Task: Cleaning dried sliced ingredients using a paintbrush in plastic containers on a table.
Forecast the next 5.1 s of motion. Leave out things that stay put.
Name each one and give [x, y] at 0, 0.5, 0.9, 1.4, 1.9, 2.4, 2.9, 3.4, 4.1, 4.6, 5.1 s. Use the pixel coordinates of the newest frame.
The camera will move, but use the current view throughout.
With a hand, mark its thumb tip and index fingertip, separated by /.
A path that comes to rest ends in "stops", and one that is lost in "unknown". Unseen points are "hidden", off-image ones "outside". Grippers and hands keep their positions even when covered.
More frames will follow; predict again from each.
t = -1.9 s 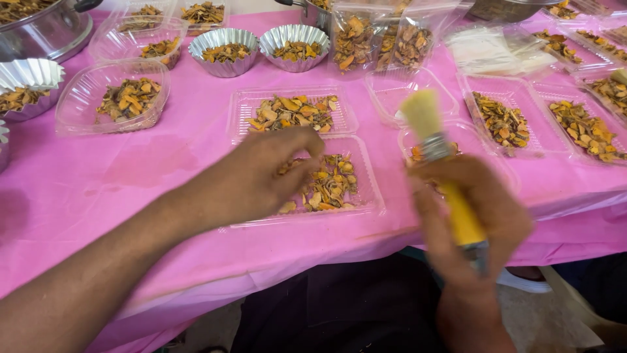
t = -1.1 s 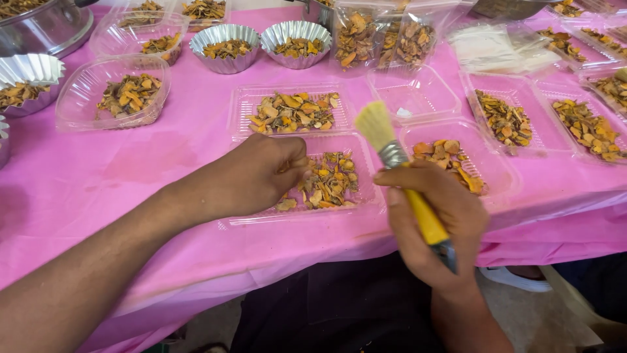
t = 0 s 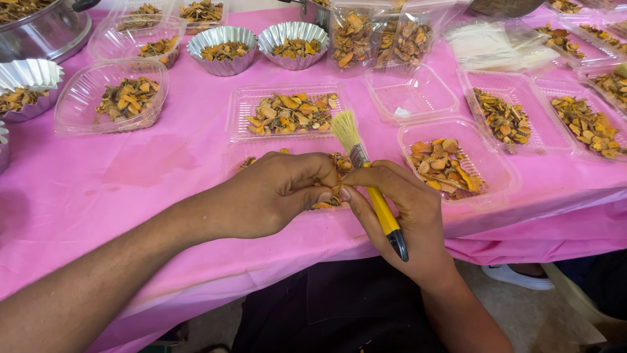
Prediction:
yellow-handled paintbrush: [372, 188] [393, 184] [402, 203] [379, 224] [378, 187] [372, 198] [386, 221] [408, 198] [489, 165] [572, 174] [523, 167]
small clear clamshell container of dried slices: [436, 140] [436, 140] [436, 140] [436, 140] [436, 140] [436, 140] [436, 140] [436, 140] [435, 139] [436, 138] [420, 134]
dried orange slice: [338, 187] [327, 173] [321, 150] [322, 149] [336, 182] [341, 186] [322, 146] [327, 162] hidden hidden hidden
left hand: [330, 191]/[329, 198] [324, 179]/[314, 188] [314, 155]/[309, 166] [316, 156]/[312, 167] [330, 184]/[323, 197] [333, 190]/[325, 197] [315, 158]/[304, 172] [325, 165]/[315, 178] [305, 179]/[307, 185] [310, 194]/[320, 199] [313, 174]/[300, 185]
right hand: [346, 189]/[343, 185] [383, 180]/[384, 154] [394, 198]/[389, 173] [370, 213]/[356, 192] [347, 191]/[348, 171] [344, 194]/[341, 191] [376, 214]/[366, 194] [397, 186]/[382, 175] [453, 147]/[453, 144] [540, 158]/[531, 145] [498, 153]/[483, 143]

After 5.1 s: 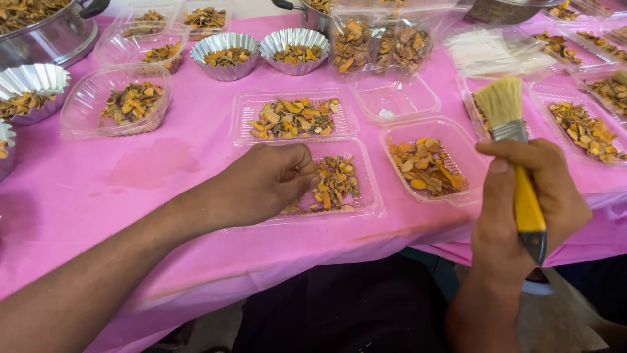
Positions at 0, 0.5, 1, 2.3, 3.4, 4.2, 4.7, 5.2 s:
yellow-handled paintbrush: [519, 173] [380, 196] [375, 202] [388, 207] [400, 229] [410, 210] [429, 218] [433, 233]
dried orange slice: hidden [338, 188] [339, 178] [322, 167] [320, 163] [345, 327] [345, 327] hidden
left hand: [313, 178]/[300, 189] [331, 191]/[318, 198] [330, 173]/[309, 193] [324, 164]/[297, 183] [320, 165]/[293, 183] [315, 165]/[309, 175] [326, 205]/[337, 205] [306, 308]/[308, 303]
right hand: [495, 159]/[480, 148] [343, 195]/[343, 182] [345, 193]/[346, 185] [365, 197]/[364, 185] [387, 208]/[377, 196] [379, 190]/[375, 185] [401, 200]/[390, 192] [406, 218]/[388, 208]

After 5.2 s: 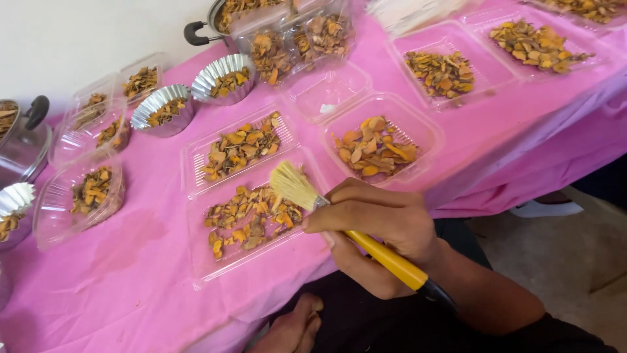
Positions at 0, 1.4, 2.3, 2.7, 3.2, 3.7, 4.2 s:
yellow-handled paintbrush: [358, 235] [304, 111] [304, 195] [301, 211] [316, 185] [315, 204] [323, 185]
thin dried slice: hidden hidden hidden [238, 165] [242, 172] [233, 166] [250, 177]
left hand: [320, 319]/[321, 314] [281, 203]/[264, 215] [272, 199]/[277, 201] [236, 167]/[232, 187] [237, 174]/[239, 196] [235, 172]/[238, 193] [248, 188]/[247, 207]
right hand: [326, 230]/[309, 226] [254, 116]/[227, 90] [268, 201]/[260, 175] [271, 203]/[263, 189] [279, 185]/[275, 163] [279, 204]/[268, 193] [285, 179]/[276, 168]

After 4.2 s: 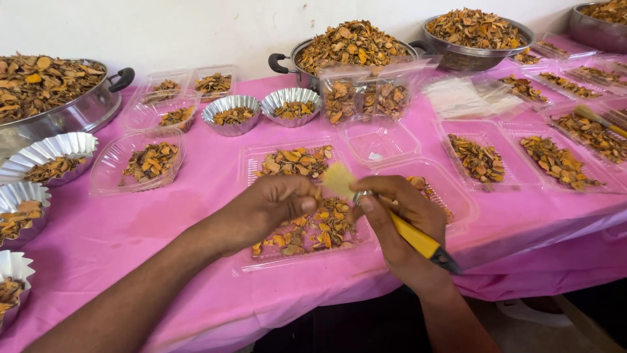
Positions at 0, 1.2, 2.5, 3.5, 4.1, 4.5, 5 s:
yellow-handled paintbrush: [390, 218] [385, 230] [385, 224] [428, 224] [377, 228] [375, 224] [371, 225]
thin dried slice: [319, 193] [321, 201] [331, 221] hidden hidden hidden hidden
left hand: [317, 201]/[307, 217] [317, 196]/[305, 216] [327, 217]/[338, 226] [311, 227]/[295, 228] [329, 227]/[331, 216] [320, 212]/[320, 223] [323, 211]/[336, 205]
right hand: [360, 203]/[353, 192] [357, 224]/[357, 196] [352, 214]/[341, 195] [391, 208]/[386, 196] [336, 219]/[337, 210] [335, 219]/[334, 207] [331, 218]/[332, 206]

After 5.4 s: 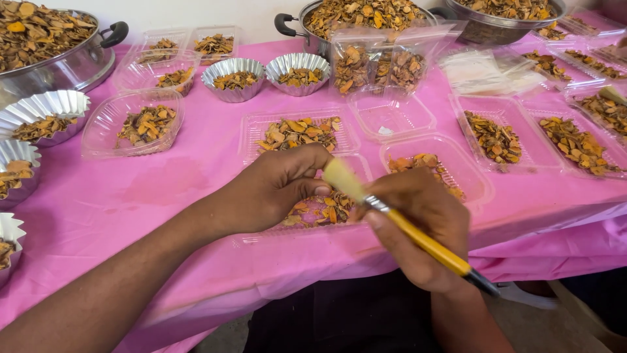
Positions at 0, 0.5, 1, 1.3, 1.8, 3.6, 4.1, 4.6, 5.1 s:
yellow-handled paintbrush: [407, 226] [422, 220] [428, 226] [432, 220] [390, 216] [511, 273] [487, 182] [465, 194] [406, 216]
dried brown slice: [328, 179] [330, 182] [332, 184] [331, 183] [343, 185] hidden hidden hidden hidden
left hand: [327, 184]/[334, 184] [325, 186]/[327, 185] [316, 188]/[333, 188] [324, 188]/[327, 189] [336, 191]/[337, 193] [339, 182]/[350, 185] [323, 197]/[318, 199] [288, 214]/[272, 218] [319, 177]/[311, 192]
right hand: [373, 214]/[378, 190] [382, 207]/[379, 191] [388, 216]/[384, 194] [390, 205]/[390, 185] [354, 206]/[352, 194] [447, 297]/[435, 233] [430, 163]/[444, 155] [418, 180]/[420, 164] [377, 195]/[362, 184]

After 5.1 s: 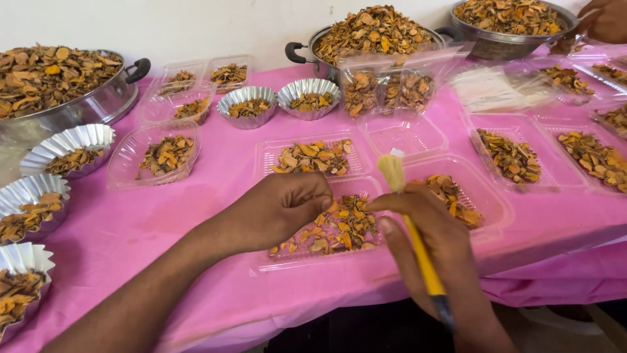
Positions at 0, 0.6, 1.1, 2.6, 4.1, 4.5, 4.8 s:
yellow-handled paintbrush: [417, 242] [395, 244] [397, 243] [429, 261] [422, 268] [422, 273] [416, 274]
dried orange slice: hidden [356, 225] [357, 229] [349, 199] [345, 205] stops
left hand: [329, 202]/[322, 217] [348, 226]/[366, 216] [345, 222]/[365, 218] [343, 202]/[340, 218] [340, 208]/[358, 210] stops
right hand: [386, 221]/[371, 210] [358, 231]/[362, 230] [359, 231]/[358, 227] [414, 245]/[396, 222] [390, 252]/[388, 220] [384, 250]/[377, 230] [383, 254]/[375, 233]

